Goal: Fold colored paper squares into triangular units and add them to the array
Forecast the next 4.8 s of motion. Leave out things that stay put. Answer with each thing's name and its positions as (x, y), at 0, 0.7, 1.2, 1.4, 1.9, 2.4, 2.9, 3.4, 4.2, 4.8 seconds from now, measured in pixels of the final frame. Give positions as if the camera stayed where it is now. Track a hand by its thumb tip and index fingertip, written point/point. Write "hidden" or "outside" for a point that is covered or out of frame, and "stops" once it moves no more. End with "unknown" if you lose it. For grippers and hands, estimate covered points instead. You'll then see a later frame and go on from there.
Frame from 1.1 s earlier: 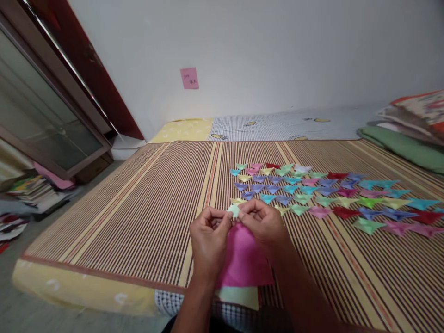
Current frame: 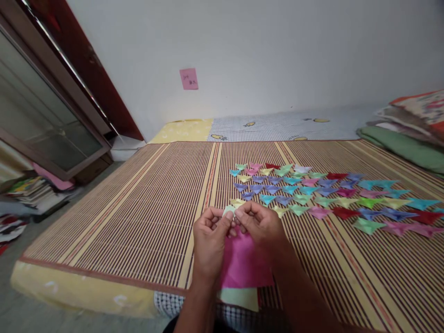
light green origami unit: (230, 213) (232, 212) (235, 213) (234, 215) (232, 213) (236, 220) (240, 221) (239, 215) (252, 217) (241, 224)
left hand: (233, 211)/(230, 220) (236, 210)/(231, 227) (237, 211)/(237, 229) (236, 210)/(232, 230) (226, 207)/(228, 209) (238, 215)/(235, 219) (239, 214)/(242, 220) (237, 216)/(238, 217) (249, 220)/(247, 220) (242, 214)/(236, 209)
right hand: (234, 210)/(238, 220) (237, 210)/(245, 228) (240, 207)/(249, 226) (236, 209)/(244, 228) (241, 214)/(243, 229) (241, 214)/(239, 220) (248, 210)/(246, 219) (256, 207)/(255, 212) (260, 207)/(257, 213) (249, 215)/(246, 217)

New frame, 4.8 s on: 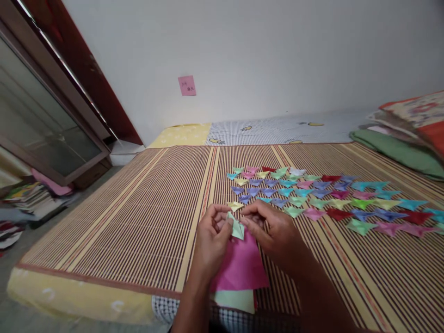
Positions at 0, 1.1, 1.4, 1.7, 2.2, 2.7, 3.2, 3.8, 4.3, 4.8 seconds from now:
light green origami unit: (237, 227) (236, 224) (237, 223) (237, 220) (237, 216) (243, 216) (241, 219) stops
left hand: (237, 216)/(231, 212) (233, 217)/(237, 220) (238, 219)/(235, 223) (234, 217)/(237, 221) (230, 217)/(239, 217) (233, 218)/(244, 216) (230, 217)/(241, 215) (227, 221)/(238, 224) (231, 220)/(238, 223) (232, 220)/(239, 224)
right hand: (243, 217)/(241, 219) (248, 218)/(248, 226) (249, 217)/(250, 226) (248, 216)/(249, 224) (245, 217)/(243, 219) (251, 215)/(251, 220) (254, 218)/(241, 213) (252, 217)/(245, 214) (251, 219)/(242, 220) (249, 224)/(244, 223)

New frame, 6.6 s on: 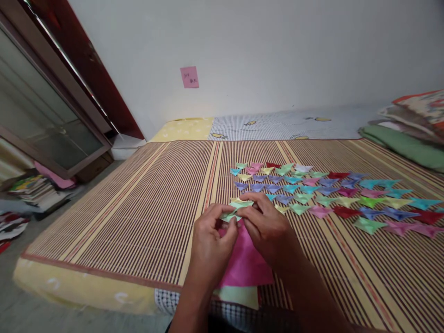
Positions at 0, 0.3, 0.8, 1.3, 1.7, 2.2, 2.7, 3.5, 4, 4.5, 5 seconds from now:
light green origami unit: (234, 213) (234, 214) (232, 214) (232, 215) (230, 216) (240, 216) (245, 216) (243, 216) (242, 209) (254, 213) (257, 210)
left hand: (235, 218)/(240, 216) (231, 216)/(239, 218) (230, 212)/(236, 218) (230, 215)/(236, 218) (228, 213)/(233, 221) (233, 215)/(242, 218) (237, 217)/(246, 218) (235, 215)/(242, 218) (230, 208)/(229, 197) (248, 207)/(245, 202) (257, 207)/(250, 204)
right hand: (245, 211)/(236, 218) (246, 214)/(237, 221) (245, 213)/(238, 219) (247, 220)/(233, 221) (246, 220)/(232, 221) (250, 212)/(248, 219) (251, 210)/(249, 218) (254, 215)/(246, 217) (260, 209)/(252, 215) (266, 211)/(259, 215) (264, 213)/(262, 204)

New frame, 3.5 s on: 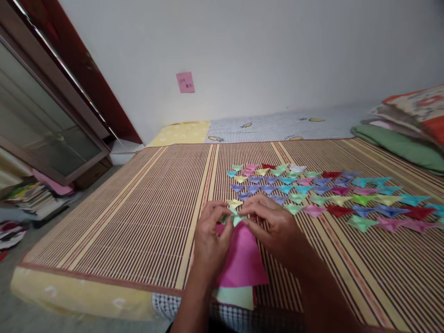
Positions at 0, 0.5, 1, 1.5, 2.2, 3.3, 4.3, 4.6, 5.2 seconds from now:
light green origami unit: (236, 217) (235, 211) (247, 215) (250, 211) (304, 215) (326, 217) (337, 222) stops
pink paper square: (240, 258) (240, 258) (240, 258) (240, 258) (240, 258) (240, 258) (240, 258) (233, 254) (227, 249)
left hand: (229, 217)/(236, 220) (224, 210)/(223, 200) (241, 209)/(238, 204) (249, 209)/(244, 206) (247, 206)/(242, 203) (252, 214)/(247, 212) (208, 198)/(206, 198) (202, 199)/(202, 199) (201, 199)/(200, 199)
right hand: (247, 216)/(239, 218) (253, 210)/(245, 216) (259, 212)/(252, 216) (257, 215)/(256, 205) (315, 210)/(312, 216) (326, 225)/(327, 229) (308, 226)/(307, 229) (252, 239)/(255, 244) (218, 286)/(215, 274)

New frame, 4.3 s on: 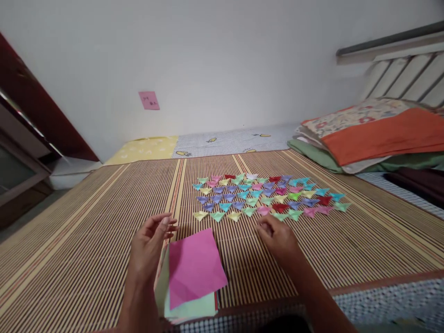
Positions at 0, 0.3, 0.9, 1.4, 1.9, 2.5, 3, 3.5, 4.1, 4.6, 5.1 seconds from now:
pink paper square: (195, 266) (195, 268) (190, 264) (193, 258) (193, 258) (193, 267) (191, 273) (187, 281) (194, 262) (207, 247) (200, 248)
left hand: (170, 216)/(170, 216) (164, 218)/(166, 218) (162, 219)/(164, 219) (165, 218)/(166, 219) (167, 219)/(168, 219) (195, 237)/(196, 240) (198, 241)/(200, 238) (193, 246)/(193, 249) (178, 225)/(178, 219) (193, 234)/(192, 209) (192, 232)/(192, 207)
right hand: (260, 227)/(260, 229) (217, 248)/(220, 253) (184, 307)/(181, 294) (185, 300)/(185, 291) (179, 301)/(182, 291) (220, 232)/(215, 232) (209, 240)/(204, 243) (206, 244)/(202, 247) (217, 230)/(224, 242) (214, 224)/(216, 237) (212, 226)/(212, 235)

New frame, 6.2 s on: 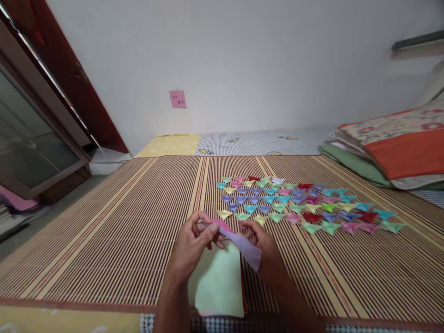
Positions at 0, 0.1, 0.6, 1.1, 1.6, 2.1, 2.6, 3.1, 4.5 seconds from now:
pink paper square: (227, 229) (226, 230) (224, 232) (229, 244) (225, 245) (226, 239) (228, 272) (232, 272) (226, 233)
lavender paper square: (244, 247) (240, 246) hidden hidden hidden (229, 279) (216, 270) (218, 280) (216, 287)
left hand: (220, 222)/(211, 228) (215, 220)/(208, 227) (224, 230)/(209, 232) (221, 232)/(210, 238) (218, 234)/(208, 240) (224, 237)/(220, 226) (225, 239)/(221, 228) (222, 242)/(220, 231) (209, 221)/(204, 230)
right hand: (235, 234)/(237, 225) (245, 230)/(241, 225) (228, 257)/(229, 256) (222, 262)/(223, 257) (217, 262)/(219, 245) (220, 250)/(221, 259) (217, 256)/(224, 255) (220, 251)/(222, 250) (239, 218)/(236, 224)

